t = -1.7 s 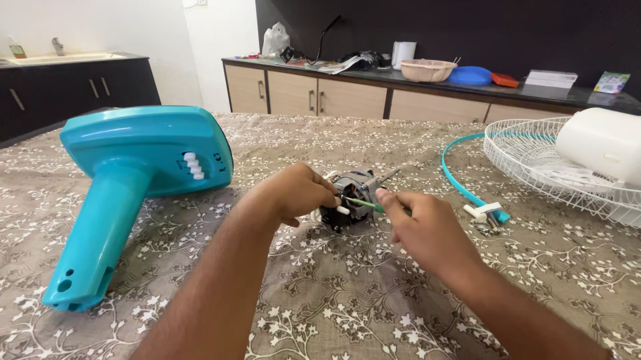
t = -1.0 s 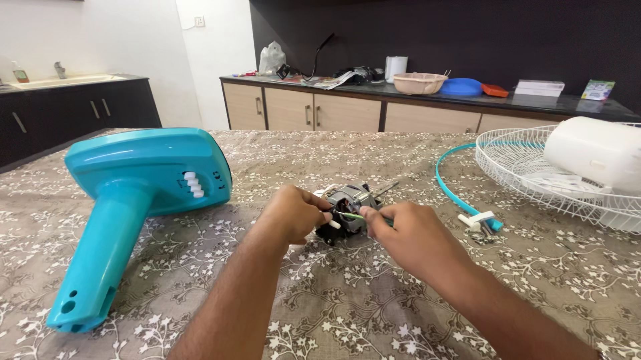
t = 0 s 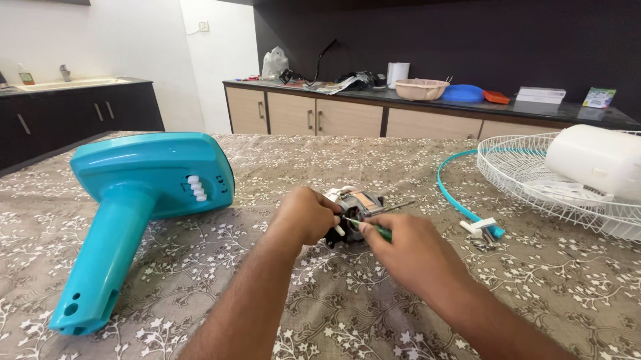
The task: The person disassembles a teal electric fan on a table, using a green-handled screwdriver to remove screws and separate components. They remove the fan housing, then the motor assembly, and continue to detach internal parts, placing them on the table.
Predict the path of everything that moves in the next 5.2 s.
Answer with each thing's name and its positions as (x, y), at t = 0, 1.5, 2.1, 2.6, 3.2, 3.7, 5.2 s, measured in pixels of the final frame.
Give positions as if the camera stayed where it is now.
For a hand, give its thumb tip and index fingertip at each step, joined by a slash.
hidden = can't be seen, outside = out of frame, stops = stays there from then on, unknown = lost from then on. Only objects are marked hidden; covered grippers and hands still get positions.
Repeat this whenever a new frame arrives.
green-handled screwdriver: (373, 228) (376, 228) (378, 223) (377, 223) (371, 216) (365, 212) (355, 202)
left hand: (337, 221)/(338, 215) (338, 217)/(339, 213) (336, 212)/(339, 213) (334, 211)/(339, 211) (342, 217)/(345, 217) (348, 267)/(331, 191) (357, 241)/(330, 191)
right hand: (365, 229)/(371, 230) (372, 234)/(378, 231) (369, 225)/(366, 214) (362, 222)/(363, 212) (367, 222)/(368, 210) (348, 219)/(361, 231) (348, 207)/(357, 214)

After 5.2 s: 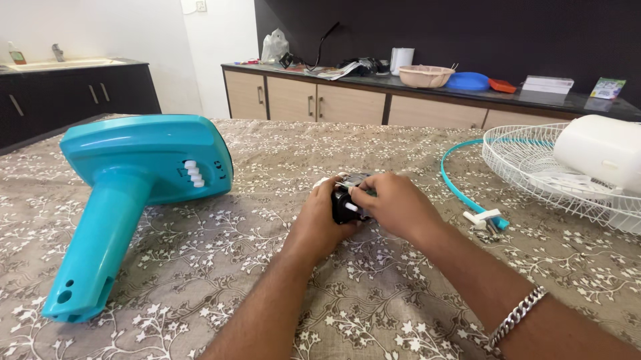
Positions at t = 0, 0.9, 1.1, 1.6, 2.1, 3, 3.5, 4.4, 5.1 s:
green-handled screwdriver: (361, 189) (362, 189) (362, 189) (366, 186) (361, 187) (391, 191) (401, 197) (396, 208) (394, 208)
left hand: (361, 229)/(335, 178) (358, 229)/(335, 182) (358, 229)/(334, 180) (358, 228)/(336, 177) (358, 229)/(335, 181) (353, 221)/(332, 189) (350, 213)/(339, 187) (354, 216)/(340, 190) (356, 216)/(341, 191)
right hand: (353, 194)/(362, 202) (354, 202)/(362, 194) (349, 193)/(360, 204) (351, 194)/(360, 200) (355, 200)/(360, 188) (387, 201)/(384, 193) (398, 196)/(398, 196) (391, 210)/(395, 210) (388, 211)/(393, 210)

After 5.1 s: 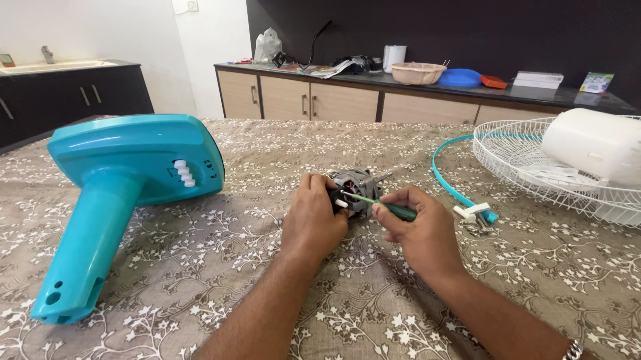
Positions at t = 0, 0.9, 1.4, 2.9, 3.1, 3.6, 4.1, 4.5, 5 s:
green-handled screwdriver: (382, 205) (378, 209) (402, 184) (362, 151) (361, 145) (360, 152) (358, 156) (400, 145) (370, 246)
left hand: (345, 214)/(330, 189) (348, 217)/(331, 192) (340, 223)/(335, 191) (346, 225)/(327, 189) (346, 224)/(326, 187) (347, 227)/(328, 178) (350, 232)/(341, 183) (352, 223)/(338, 180) (350, 218)/(334, 182)
right hand: (376, 208)/(381, 208) (367, 215)/(368, 203) (406, 181)/(399, 183) (354, 150)/(355, 137) (360, 142)/(359, 141) (379, 117)/(359, 152) (369, 120)/(354, 154) (374, 137)/(379, 152) (361, 267)/(356, 261)

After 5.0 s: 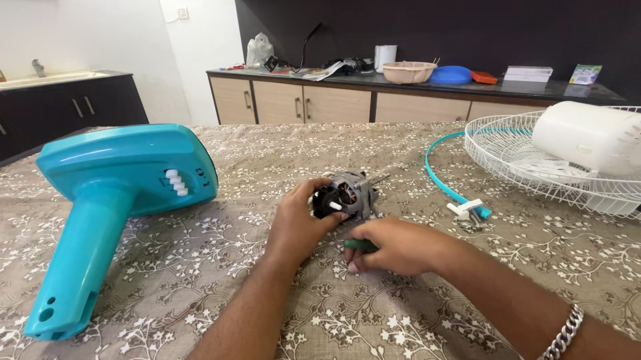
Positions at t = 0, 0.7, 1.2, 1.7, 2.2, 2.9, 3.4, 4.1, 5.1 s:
green-handled screwdriver: (365, 245) (441, 206) (398, 203) (365, 205) (376, 199) (359, 225) (377, 216) stops
left hand: (344, 219)/(327, 183) (339, 239)/(335, 184) (337, 240)/(335, 191) (341, 237)/(337, 190) (347, 239)/(341, 192) (341, 233)/(339, 184) (350, 228)/(343, 178) (347, 227)/(343, 177) (344, 227)/(342, 180)
right hand: (356, 267)/(351, 261) (430, 210)/(434, 210) (380, 212)/(383, 209) (345, 207)/(345, 198) (394, 172)/(383, 201) (355, 235)/(354, 231) (376, 212)/(380, 226) (378, 214)/(383, 223) (368, 225)/(376, 222)

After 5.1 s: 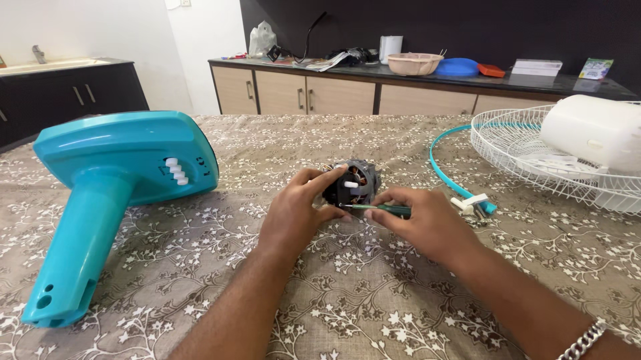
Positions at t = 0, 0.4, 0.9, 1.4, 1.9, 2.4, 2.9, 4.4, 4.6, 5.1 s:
green-handled screwdriver: (379, 208) (377, 206) (378, 207) (374, 205) (372, 206) (371, 206) (373, 209) (369, 207) (367, 205) (369, 198)
right hand: (371, 218)/(379, 215) (375, 217)/(371, 208) (370, 210)/(370, 203) (372, 203)/(375, 202) (370, 215)/(379, 210) (369, 217)/(367, 209) (364, 217)/(374, 208) (356, 219)/(364, 197) (364, 207)/(366, 207) (363, 202)/(372, 193)

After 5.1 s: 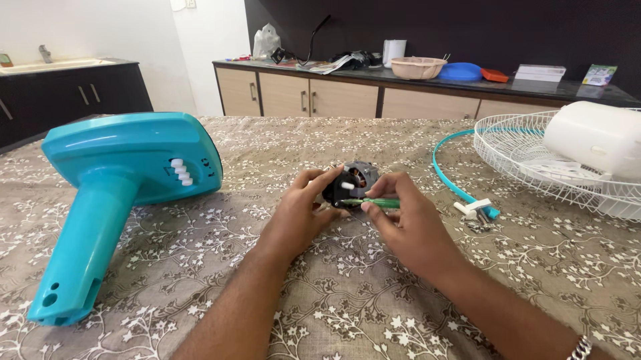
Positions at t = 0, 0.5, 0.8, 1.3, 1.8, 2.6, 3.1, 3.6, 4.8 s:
green-handled screwdriver: (372, 202) (386, 190) (398, 182) (396, 167) (374, 183) (373, 185) (368, 190) (365, 188) (358, 183)
grey fan motor with black gearbox: (351, 185) (354, 195) (355, 192) (352, 188) (345, 192) (348, 191) (339, 176) stops
left hand: (347, 218)/(345, 167) (352, 230)/(362, 181) (359, 228)/(364, 176) (360, 218)/(349, 172) (350, 218)/(341, 178) (354, 215)/(348, 173) (340, 203)/(324, 168) (349, 200)/(332, 162) (345, 200)/(330, 163)
right hand: (366, 206)/(374, 197) (388, 196)/(400, 185) (402, 184)/(408, 179) (401, 160)/(395, 161) (370, 183)/(370, 180) (372, 183)/(371, 180) (362, 193)/(364, 184) (360, 192)/(361, 183) (347, 190)/(351, 174)

